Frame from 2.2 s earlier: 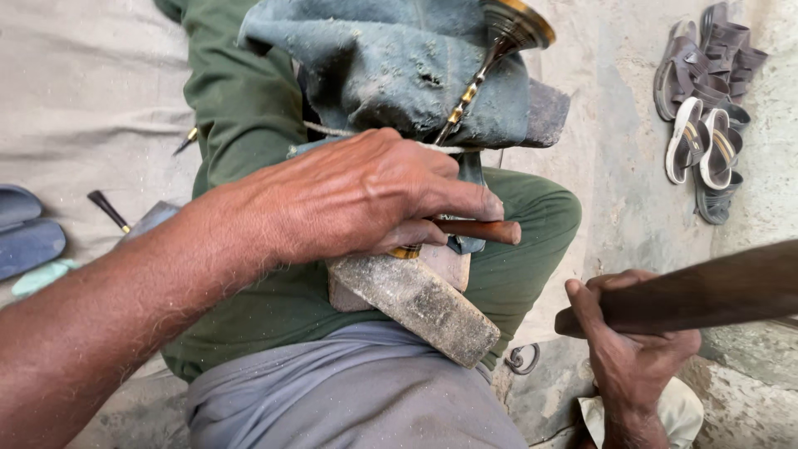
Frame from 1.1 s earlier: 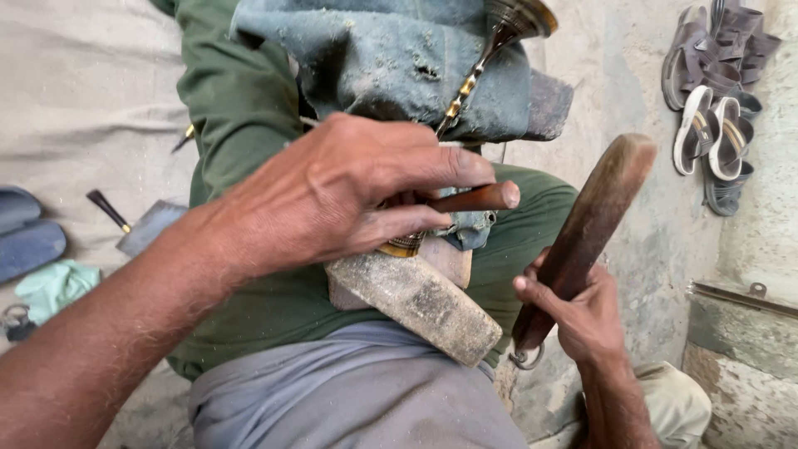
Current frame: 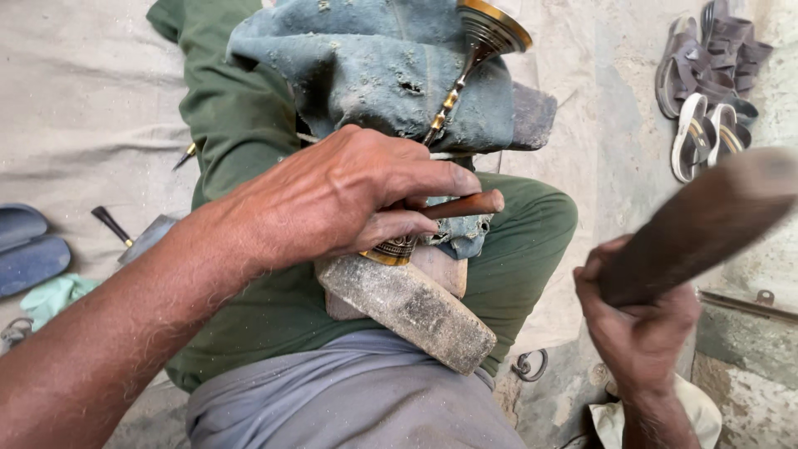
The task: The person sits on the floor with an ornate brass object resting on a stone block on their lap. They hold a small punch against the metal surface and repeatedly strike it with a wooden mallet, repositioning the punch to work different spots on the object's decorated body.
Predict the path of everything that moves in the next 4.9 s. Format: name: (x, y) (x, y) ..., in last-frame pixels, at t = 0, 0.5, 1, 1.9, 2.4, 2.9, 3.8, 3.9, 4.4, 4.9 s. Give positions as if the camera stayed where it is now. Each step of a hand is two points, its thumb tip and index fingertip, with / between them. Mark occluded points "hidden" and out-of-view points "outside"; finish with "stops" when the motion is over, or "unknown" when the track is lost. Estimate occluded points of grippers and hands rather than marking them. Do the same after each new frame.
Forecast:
wooden mallet stick: (698, 227) (660, 220) (719, 214) (725, 199) (670, 156) (583, 168) (597, 127) (614, 118) (585, 115) (548, 161)
small wooden-handled punch: (459, 206) (456, 201) (455, 195) (448, 187) (444, 182) (436, 181) (418, 151) (417, 151) (445, 164) (449, 162)
left hand: (433, 231)/(478, 184) (433, 228)/(469, 174) (430, 226)/(470, 172) (422, 223)/(461, 164) (418, 221)/(449, 158) (416, 219)/(447, 155) (425, 196)/(415, 141) (425, 200)/(416, 142) (439, 207)/(449, 140) (446, 204)/(462, 139)
right hand: (585, 265)/(605, 250) (592, 250)/(608, 229) (605, 244)/(623, 241) (621, 230)/(647, 199) (620, 219)/(640, 201) (623, 212)/(636, 191) (571, 220)/(594, 202) (582, 192)/(610, 171) (586, 188)/(604, 161) (568, 230)/(580, 209)

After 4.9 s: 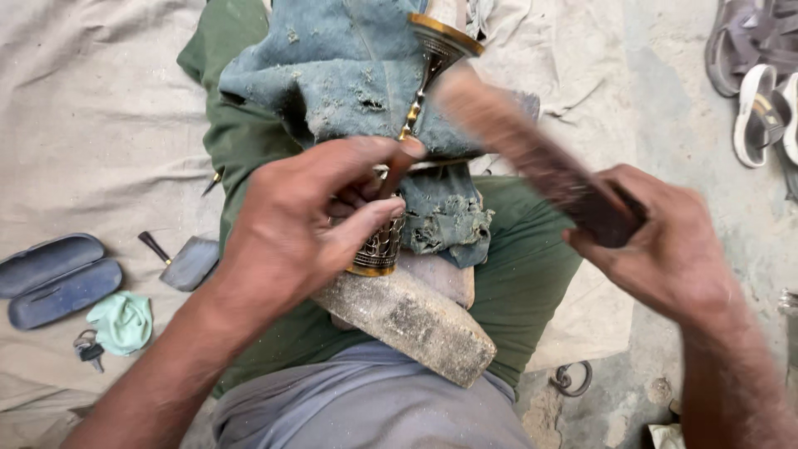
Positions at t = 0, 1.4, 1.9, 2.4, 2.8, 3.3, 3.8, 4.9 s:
wooden mallet stick: (540, 160) (689, 137) (625, 105) (594, 95) (569, 182) (703, 165) (527, 192) (560, 195)
small wooden-handled punch: (397, 172) (402, 185) (370, 137) (377, 176) (393, 193) (396, 209) (314, 175) (383, 206)
left hand: (400, 214)/(404, 148) (378, 225)/(406, 162) (378, 188)/(376, 122) (372, 224)/(380, 155) (370, 235)/(401, 172) (375, 242)/(402, 191) (320, 211)/(327, 146) (378, 243)/(388, 176)
right hand: (568, 232)/(579, 208) (586, 222)/(602, 188) (581, 211)/(594, 183) (566, 207)/(579, 183) (584, 243)/(602, 202) (606, 227)/(618, 212) (486, 266)/(488, 239) (579, 243)/(590, 210)

